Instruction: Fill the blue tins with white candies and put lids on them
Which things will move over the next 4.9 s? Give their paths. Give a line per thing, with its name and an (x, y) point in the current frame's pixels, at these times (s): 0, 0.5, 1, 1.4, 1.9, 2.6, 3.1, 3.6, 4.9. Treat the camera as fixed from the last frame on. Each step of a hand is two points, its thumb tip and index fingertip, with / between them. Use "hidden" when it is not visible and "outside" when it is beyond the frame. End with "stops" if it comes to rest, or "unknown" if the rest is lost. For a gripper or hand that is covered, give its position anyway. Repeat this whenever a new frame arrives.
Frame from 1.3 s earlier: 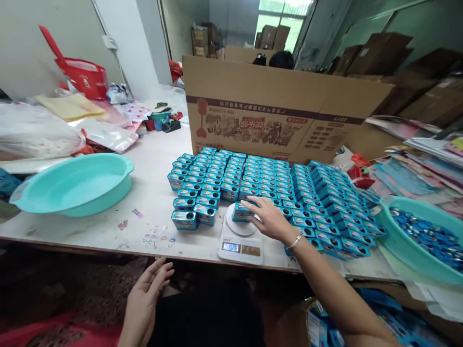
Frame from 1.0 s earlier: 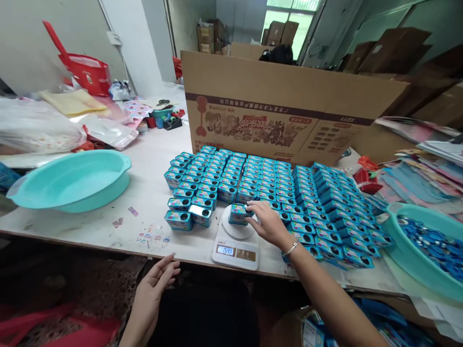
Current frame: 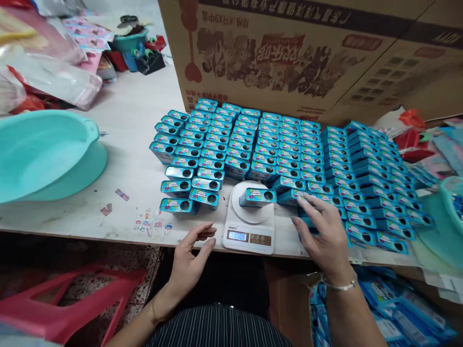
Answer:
blue candy tin: (258, 197) (258, 197) (258, 197) (252, 203) (249, 204) (250, 202) (185, 217) (137, 179) (162, 163)
left hand: (212, 240)/(211, 225) (235, 221)/(216, 187) (253, 214)/(237, 178) (249, 208)/(250, 196) (245, 210)/(245, 198) (247, 209)/(248, 199) (187, 228)/(181, 207) (141, 182)/(136, 174) (163, 174)/(154, 158)
right hand: (294, 219)/(295, 199) (305, 238)/(301, 231) (282, 222)/(280, 212) (270, 216)/(262, 211) (264, 195)/(263, 189) (278, 204)/(271, 197) (278, 222)/(276, 218) (269, 195)/(256, 186) (158, 155)/(161, 158)

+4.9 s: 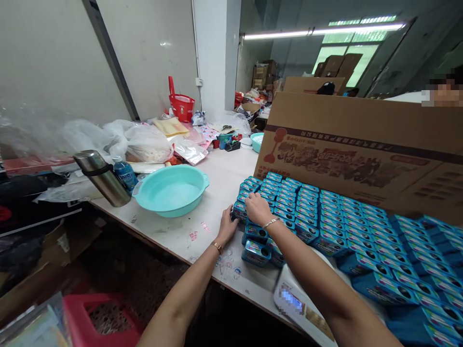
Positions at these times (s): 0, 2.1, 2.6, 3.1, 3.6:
white digital scale: (304, 294) (223, 168) (217, 167) (186, 179) (179, 180)
empty turquoise plastic basin: (172, 189) (178, 190) (154, 168) (183, 149) (177, 160)
left hand: (238, 219)/(234, 205) (163, 203)/(155, 205) (135, 186)/(130, 180) (171, 156)/(167, 152) (173, 166)/(167, 164)
right hand: (248, 204)/(247, 207) (236, 176)/(238, 173) (221, 175)/(225, 173) (189, 184)/(193, 180) (183, 190)/(183, 190)

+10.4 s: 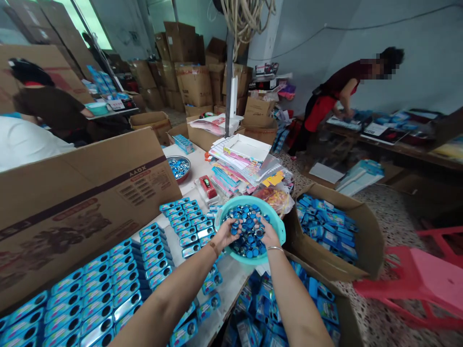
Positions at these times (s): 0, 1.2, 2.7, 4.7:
handful of small blue lids: (182, 282) hidden outside outside
handful of small blue lids: (279, 229) hidden (151, 300) (154, 298)
left hand: (237, 219)/(242, 221) (142, 319)/(143, 310) (101, 346)/(105, 343) (106, 341)/(107, 338)
right hand: (259, 215)/(258, 215) (252, 226)/(255, 231) (136, 307)/(142, 303) (141, 308)/(149, 304)

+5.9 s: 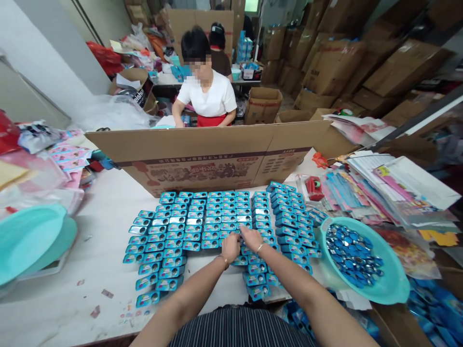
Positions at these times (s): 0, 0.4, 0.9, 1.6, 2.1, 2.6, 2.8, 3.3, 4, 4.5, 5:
handful of small blue lids: (234, 243) (238, 243) (240, 244) (220, 237) (225, 228) (224, 231) (222, 234) (218, 233) (227, 230) (224, 222) (223, 223)
handful of small blue lids: (248, 236) (251, 238) (252, 235) (255, 233) (255, 232) (255, 228) (256, 233) (247, 237) (256, 226) stops
left hand: (238, 243)/(240, 242) (244, 243)/(244, 241) (246, 245)/(245, 241) (227, 234)/(226, 239) (230, 234)/(228, 230) (231, 234)/(229, 232) (231, 234)/(228, 235) (224, 228)/(225, 226) (232, 226)/(236, 225) (227, 224)/(226, 215) (232, 225)/(226, 214)
right hand: (243, 234)/(240, 230) (248, 236)/(244, 235) (247, 236)/(243, 230) (247, 231)/(246, 231) (249, 233)/(249, 230) (247, 233)/(249, 228) (246, 232)/(250, 232) (239, 234)/(239, 230) (250, 223)/(251, 223) (250, 225)/(251, 224) unknown

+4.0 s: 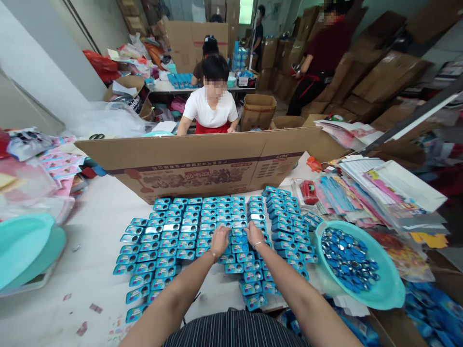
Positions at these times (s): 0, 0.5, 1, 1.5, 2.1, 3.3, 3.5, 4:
left hand: (227, 233)/(232, 232) (222, 231)/(221, 222) (227, 232)/(221, 221) (222, 233)/(216, 225) (223, 240)/(229, 237) (220, 234)/(220, 224) (222, 232)/(225, 223) (217, 230)/(220, 219)

